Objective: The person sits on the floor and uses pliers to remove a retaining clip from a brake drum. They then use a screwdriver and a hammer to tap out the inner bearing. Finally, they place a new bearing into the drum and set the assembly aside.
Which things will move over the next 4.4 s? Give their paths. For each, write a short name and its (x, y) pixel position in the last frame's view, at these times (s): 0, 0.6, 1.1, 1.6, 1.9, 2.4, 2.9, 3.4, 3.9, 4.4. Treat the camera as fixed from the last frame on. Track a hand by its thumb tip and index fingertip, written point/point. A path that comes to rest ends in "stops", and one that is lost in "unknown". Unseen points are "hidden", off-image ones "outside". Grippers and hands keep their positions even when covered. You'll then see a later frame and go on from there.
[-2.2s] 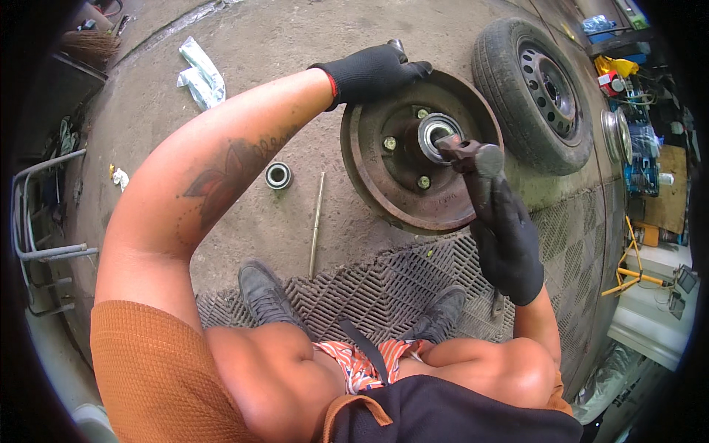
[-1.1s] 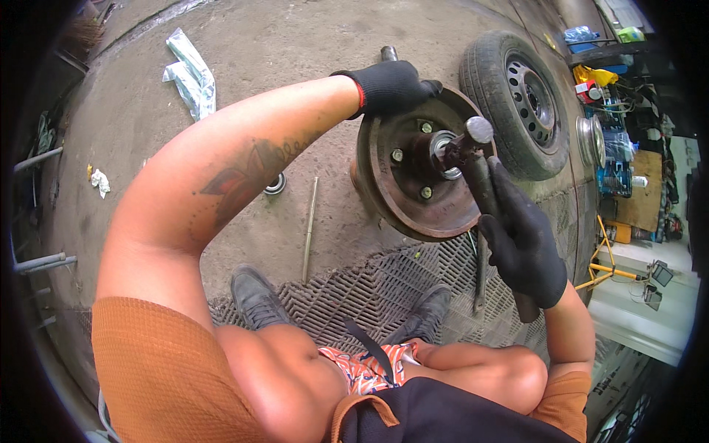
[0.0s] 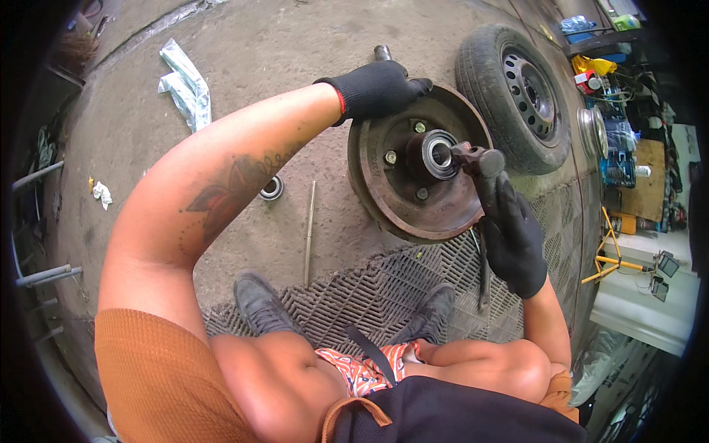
metal-handled hammer: (487, 188) (492, 191) (502, 185) (488, 173) (506, 166) (480, 179) (480, 177) (552, 214) (544, 203) (536, 198)
left hand: (436, 92)/(399, 95) (434, 86)/(398, 94) (430, 90)/(399, 92) (429, 85)/(396, 92) (428, 88)/(396, 90) (423, 85)/(395, 91) (424, 84)/(396, 77) (428, 195)/(422, 166) (429, 190)/(432, 161) (473, 207)/(450, 177)
right hand: (489, 221)/(502, 178) (485, 221)/(497, 183) (494, 226)/(511, 177) (489, 214)/(503, 161) (494, 207)/(512, 151) (488, 217)/(498, 163) (484, 215)/(500, 161) (550, 234)/(565, 196) (539, 231)/(557, 186) (532, 224)/(543, 184)

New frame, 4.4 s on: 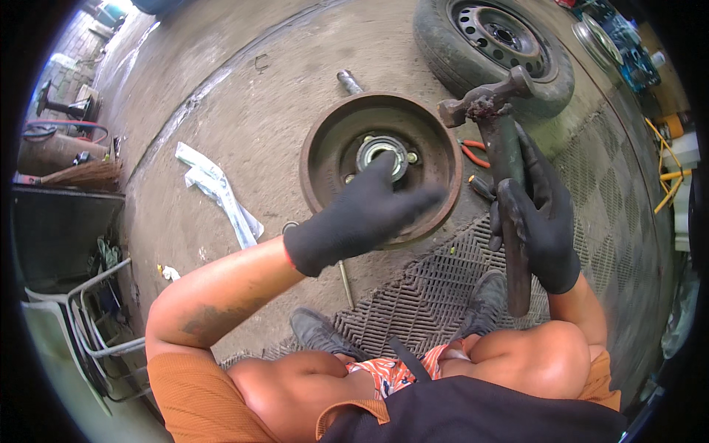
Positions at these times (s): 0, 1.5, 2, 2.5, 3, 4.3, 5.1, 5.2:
metal-handled hammer: (503, 155) (438, 175) (417, 153) (427, 125) (536, 149) (594, 105) outside outside
black and orange screwdriver: (482, 188) (482, 188) (482, 188) (482, 188) (482, 188) (436, 65) (370, 59) (379, 55)
left hand: (429, 197)/(410, 173) (386, 194)/(390, 129) (379, 180)/(362, 100) (378, 178)/(362, 102) (285, 225)/(277, 224) (518, 110)/(488, 81) (422, 54)/(406, 61) (430, 59)/(411, 60)
right hand: (503, 188)/(509, 134) (458, 203)/(443, 155) (441, 181)/(422, 120) (441, 166)/(421, 103) (529, 154)/(533, 137) (586, 123)/(581, 95) (479, 50)/outside (483, 48)/outside

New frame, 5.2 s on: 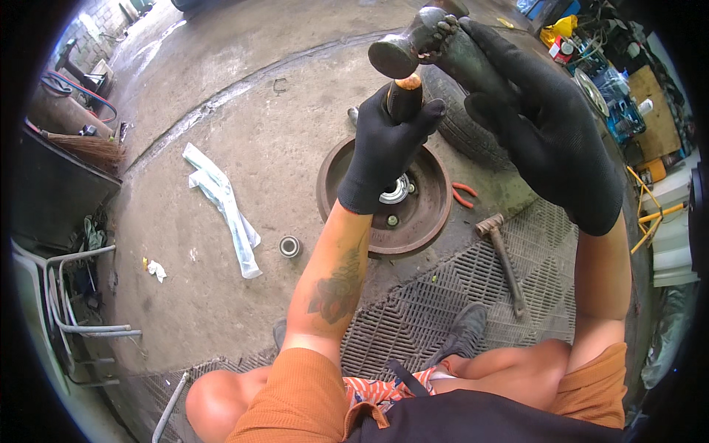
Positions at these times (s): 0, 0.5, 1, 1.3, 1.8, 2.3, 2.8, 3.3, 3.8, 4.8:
metal-handled hammer: (463, 58) (504, 31) (473, 40) (458, 76) (472, 72) (525, 29) (497, 42) (471, 95) (503, 42) (497, 79)
black and orange screwdriver: (404, 100) (415, 109) (386, 113) (390, 120) (399, 116) (389, 100) (379, 112) (413, 120) (408, 111) (414, 118)
left hand: (441, 108)/(426, 107) (446, 124)/(434, 121) (423, 118)/(410, 122) (431, 114)/(418, 113) (432, 117)/(418, 117) (425, 110)/(415, 112) (421, 119)/(413, 118) (448, 122)/(437, 125) (446, 122)/(433, 125) (449, 130)/(438, 135)
right hand: (479, 105)/(465, 29) (506, 106)/(492, 39) (498, 103)/(489, 35) (494, 121)/(472, 67) (487, 119)/(466, 59) (487, 95)/(473, 30) (501, 82)/(489, 0) (499, 131)/(477, 70) (497, 107)/(487, 40) (504, 125)/(492, 53)

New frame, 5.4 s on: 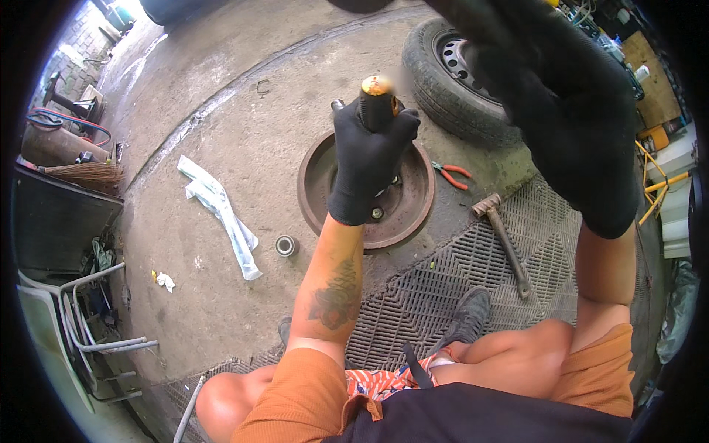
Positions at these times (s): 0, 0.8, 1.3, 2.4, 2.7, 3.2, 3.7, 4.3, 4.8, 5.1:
rusty brake drum: (379, 199) (379, 199) (379, 199) (385, 188) (385, 186) (383, 190) (362, 195) (359, 197) (375, 192) (382, 189)
metal-handled hammer: (454, 11) (428, 54) (508, 62) (490, 198) (486, 214) stops
black and orange screwdriver: (377, 105) (395, 104) (266, 102) (310, 128) (311, 128) (309, 129) (292, 137) (292, 137) (302, 132) (309, 127)
left hand: (416, 115)/(407, 117) (427, 116)/(418, 121) (305, 89)/(307, 97) (323, 134)/(319, 141) (324, 135)/(318, 141) (322, 137)/(319, 142) (314, 137)/(306, 150) (314, 135)/(308, 149) (322, 134)/(317, 145) (325, 131)/(319, 141)
right hand: (469, 89)/(447, 16) (499, 102)/(472, 44) (505, 67)/(499, 40) (390, 212)/(375, 187) (363, 201)/(376, 192) (380, 214)/(390, 197) (382, 215)/(388, 200) (384, 220)/(385, 205) (374, 221)/(388, 213) (381, 228)/(393, 214)

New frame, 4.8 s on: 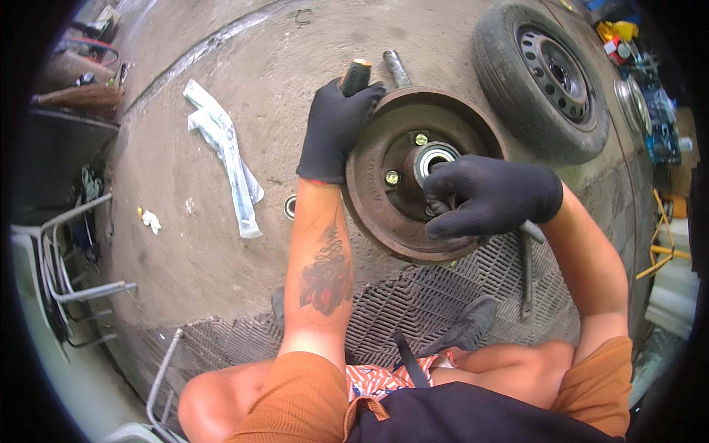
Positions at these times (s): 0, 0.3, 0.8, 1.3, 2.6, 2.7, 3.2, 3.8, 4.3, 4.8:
rusty brake drum: (424, 175) (432, 173) (435, 171) (454, 172) (468, 179) (467, 179) (466, 182) (434, 174) (413, 171) (430, 154)
black and orange screwdriver: (354, 79) (366, 74) (370, 72) (395, 72) (420, 83) (422, 85) (420, 84) (348, 132) hidden hidden
left hand: (382, 88)/(369, 100) (385, 86)/(371, 95) (387, 87)/(372, 93) (400, 88)/(390, 92) (419, 88)/(419, 97) (422, 89)/(420, 100) (421, 91)/(416, 100) (353, 132)/(335, 142) (350, 139)/(357, 129) (309, 108)/(337, 109)
right hand: (437, 229)/(451, 219) (440, 236)/(456, 220) (416, 211)/(430, 213) (490, 205)/(465, 181) (477, 220)/(467, 196) (466, 230)/(458, 193) (448, 201)/(455, 194) (437, 196)/(446, 183) (472, 158)/(464, 150) (523, 142)/(513, 128)

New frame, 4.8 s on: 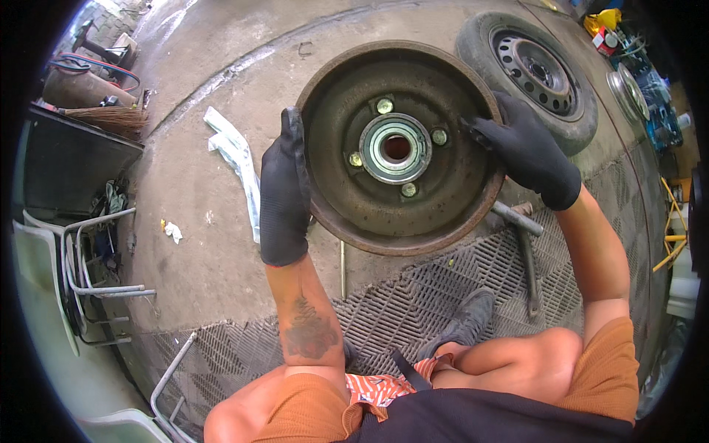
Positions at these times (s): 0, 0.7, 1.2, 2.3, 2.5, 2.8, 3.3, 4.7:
rusty brake drum: (397, 147) (401, 141) (446, 169) (460, 254) stops
left hand: (290, 115)/(318, 118) (274, 180)/(286, 131) (354, 150)/(355, 153) (443, 237)/(428, 229) (435, 234)/(425, 229) (432, 233)/(424, 230) (432, 233)/(426, 229) (436, 229)/(429, 225)
right hand: (467, 120)/(465, 114) (486, 145)/(488, 106) (532, 167)/(523, 113) (493, 253)/(489, 239) (495, 253)/(498, 242) (471, 282)/(457, 256) (479, 300)/(461, 265) (473, 286)/(471, 271)

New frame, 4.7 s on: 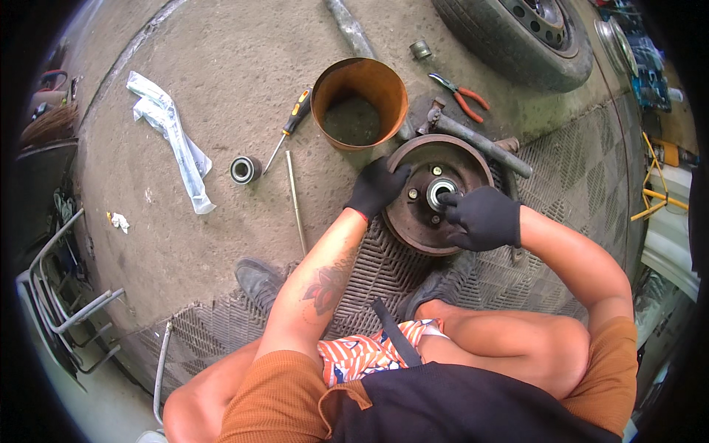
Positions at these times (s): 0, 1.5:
right hand: (459, 238)/(455, 220) (436, 242)/(460, 224)

